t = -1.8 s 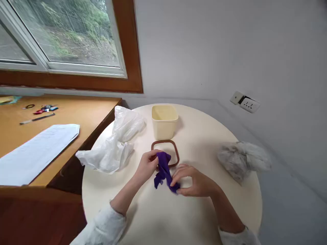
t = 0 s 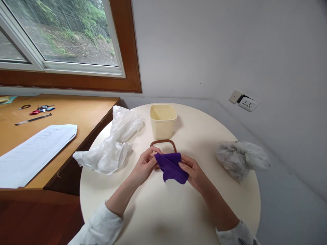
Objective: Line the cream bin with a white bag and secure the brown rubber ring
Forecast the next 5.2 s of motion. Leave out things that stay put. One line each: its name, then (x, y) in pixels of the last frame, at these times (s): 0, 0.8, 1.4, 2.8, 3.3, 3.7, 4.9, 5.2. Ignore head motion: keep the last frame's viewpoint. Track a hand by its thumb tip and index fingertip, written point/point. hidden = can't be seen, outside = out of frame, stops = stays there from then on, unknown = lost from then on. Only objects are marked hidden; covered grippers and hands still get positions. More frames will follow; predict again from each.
purple cloth: (172, 167) (171, 170) (168, 170) (175, 152) (171, 155) (168, 156) (170, 157) (172, 158)
left hand: (159, 154)/(160, 155) (162, 161)/(161, 156) (163, 158)/(168, 160) (167, 142)/(173, 148) (162, 144)/(167, 150) (160, 141)/(164, 146) (163, 149)/(167, 139) (165, 149)/(163, 133)
right hand: (179, 163)/(170, 157) (181, 164)/(178, 167) (180, 168)/(177, 171) (188, 144)/(185, 145) (184, 146)/(181, 147) (175, 155)/(167, 156) (181, 159)/(178, 167) (182, 153)/(178, 150)

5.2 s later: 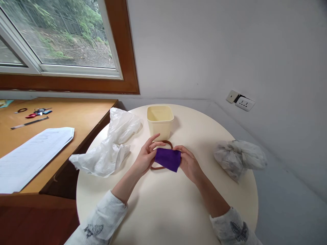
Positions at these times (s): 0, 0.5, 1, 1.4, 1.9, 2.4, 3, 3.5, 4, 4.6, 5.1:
purple cloth: (168, 159) (170, 160) (201, 142) (192, 149) (196, 149) (200, 148) (202, 150) stops
brown rubber ring: (161, 155) (161, 155) (161, 155) (161, 155) (161, 155) (161, 155) (163, 155) (164, 156) (164, 156) (165, 159) (166, 160)
left hand: (162, 150)/(160, 134) (161, 149)/(160, 136) (152, 145)/(151, 141) (151, 145)/(151, 142) (149, 146)/(149, 144) (145, 146)/(145, 144) (153, 152)/(154, 148) (153, 152)/(154, 148) (152, 146)/(152, 148) (131, 146)/(128, 137) (116, 160)/(117, 147)
right hand: (179, 154)/(175, 151) (173, 158)/(166, 152) (199, 145)/(199, 142) (196, 154)/(190, 153) (186, 154)/(189, 146) (195, 153)/(195, 144) (192, 153)/(193, 146) (185, 152)/(184, 143) (169, 170)/(168, 171) (170, 167)/(171, 171) (168, 174)/(169, 175)

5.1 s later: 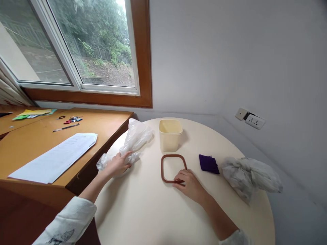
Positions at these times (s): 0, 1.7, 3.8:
empty white plastic bag: (128, 146) (175, 173) (191, 159)
brown rubber ring: (174, 169) hidden (182, 172)
left hand: (130, 164)/(132, 153) (168, 189)/(170, 156) (146, 168)/(145, 168)
right hand: (176, 184)/(176, 184) (182, 172)/(177, 160) (226, 154)/(225, 150)

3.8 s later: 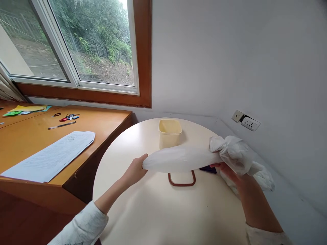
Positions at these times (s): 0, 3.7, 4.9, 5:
empty white plastic bag: (192, 158) (182, 125) (173, 135) (170, 134)
left hand: (146, 167)/(145, 167) (176, 125)/(173, 122) (146, 120)/(145, 122) (144, 124)/(143, 126)

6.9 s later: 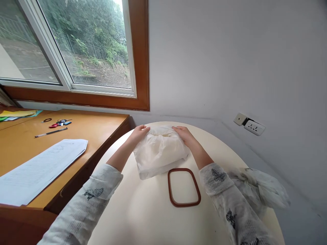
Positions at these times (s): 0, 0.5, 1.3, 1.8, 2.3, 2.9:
empty white plastic bag: (160, 150) (161, 153) (162, 157) (162, 159) (163, 161) (159, 160)

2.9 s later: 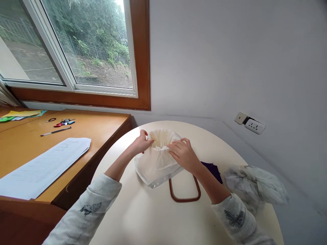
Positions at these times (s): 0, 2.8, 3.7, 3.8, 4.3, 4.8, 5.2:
empty white plastic bag: (160, 157) (172, 155) stops
cream plastic bin: (163, 150) (167, 155) (167, 155) (168, 154) (168, 156) stops
left hand: (155, 140)/(149, 136) (155, 149)/(159, 134) (156, 150)/(160, 135) (156, 150)/(160, 135) (158, 151)/(163, 137) stops
right hand: (171, 151)/(167, 147) (162, 156)/(161, 153) unknown

